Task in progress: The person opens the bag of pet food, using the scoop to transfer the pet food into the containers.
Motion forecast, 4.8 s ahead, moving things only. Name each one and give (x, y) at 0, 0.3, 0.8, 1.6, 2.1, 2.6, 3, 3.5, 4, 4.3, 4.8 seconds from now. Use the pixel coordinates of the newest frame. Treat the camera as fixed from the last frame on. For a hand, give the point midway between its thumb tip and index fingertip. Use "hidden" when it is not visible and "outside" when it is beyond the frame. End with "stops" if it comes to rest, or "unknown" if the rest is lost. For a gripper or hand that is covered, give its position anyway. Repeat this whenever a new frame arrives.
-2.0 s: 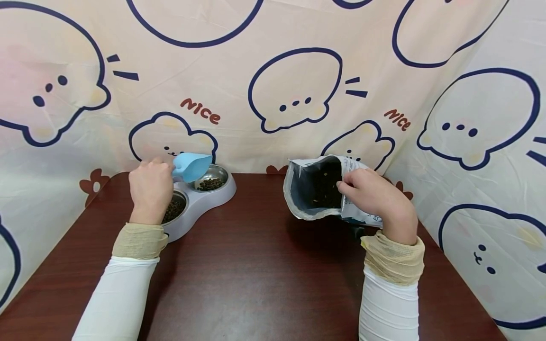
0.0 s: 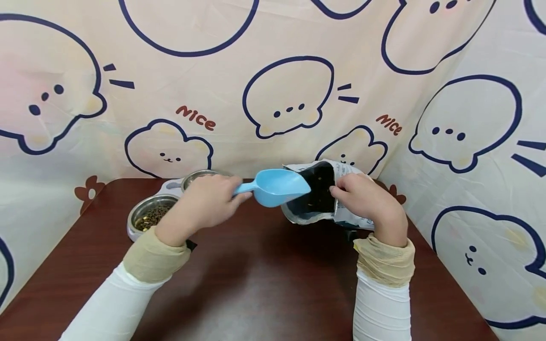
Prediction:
light blue plastic scoop: (276, 188) (302, 192) (300, 192) hidden hidden (308, 199) (311, 194) (309, 192) (307, 190) (301, 191) (282, 189)
left hand: (236, 197) (268, 198) (276, 196) (298, 195) (300, 197) (295, 202) (291, 207) (287, 202) (279, 205) (270, 205) (245, 202)

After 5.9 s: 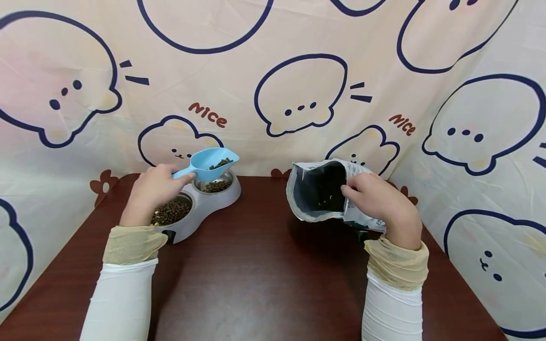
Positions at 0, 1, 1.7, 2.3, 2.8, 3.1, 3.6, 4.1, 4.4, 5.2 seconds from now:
light blue plastic scoop: (210, 165) (198, 178) (199, 176) (198, 176) (198, 175) (202, 175) (202, 169) (202, 165) (215, 164) (271, 191)
left hand: (183, 180) (170, 192) (173, 187) (172, 187) (173, 181) (175, 178) (179, 173) (178, 171) (186, 175) (233, 203)

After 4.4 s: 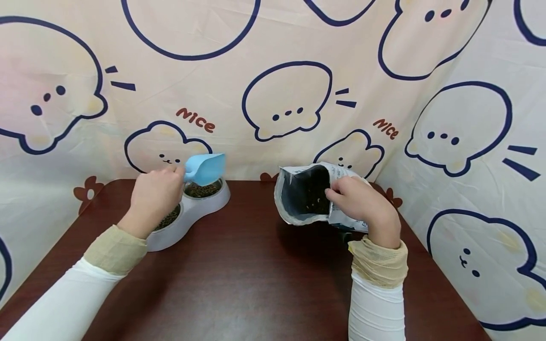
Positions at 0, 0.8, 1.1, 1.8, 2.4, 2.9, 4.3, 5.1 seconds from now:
light blue plastic scoop: (203, 169) (258, 195) (279, 196) (297, 199) (303, 208) (306, 209) (307, 195) (302, 194)
left hand: (174, 180) (221, 206) (242, 204) (276, 197) (290, 200) (295, 198) (283, 206) (271, 208)

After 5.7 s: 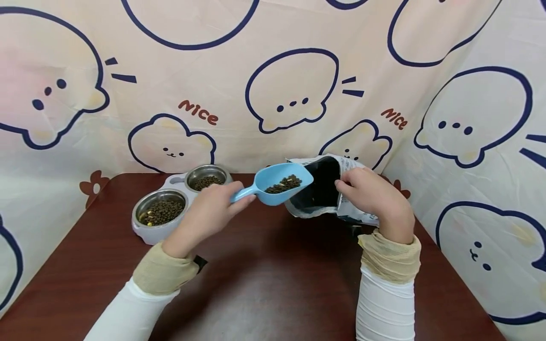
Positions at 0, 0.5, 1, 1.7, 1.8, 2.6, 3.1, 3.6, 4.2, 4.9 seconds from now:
light blue plastic scoop: (278, 184) (207, 163) (189, 172) (190, 177) (191, 177) (193, 175) (200, 173) (199, 165) (193, 165) (209, 155)
left hand: (240, 201) (185, 178) (167, 184) (165, 186) (165, 187) (167, 180) (170, 171) (170, 165) (164, 168) (179, 182)

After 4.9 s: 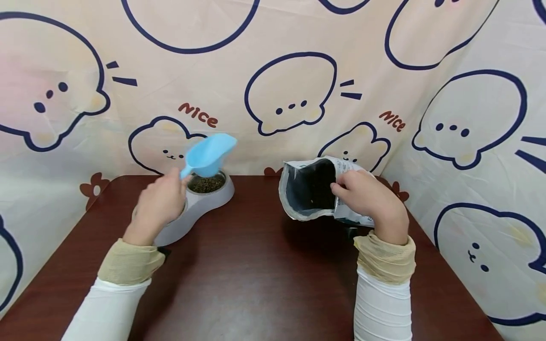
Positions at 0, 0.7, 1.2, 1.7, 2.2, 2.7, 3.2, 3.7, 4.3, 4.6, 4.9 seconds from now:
light blue plastic scoop: (207, 156) (227, 202) (226, 202) (227, 202) (226, 204) (235, 201) stops
teal and white pet food bag: (325, 192) (324, 192) (324, 193) (325, 192) (324, 193) (325, 192) (329, 191) (333, 195) (332, 184) stops
left hand: (179, 183) (201, 215) (201, 227) (201, 229) (198, 222) (241, 174) (288, 166) (285, 154) (291, 130) (288, 126) (288, 121)
right hand: (331, 194) (331, 195) (330, 195) (330, 195) (330, 196) (331, 196) (334, 190) (347, 179) (359, 164) (370, 163) (369, 163)

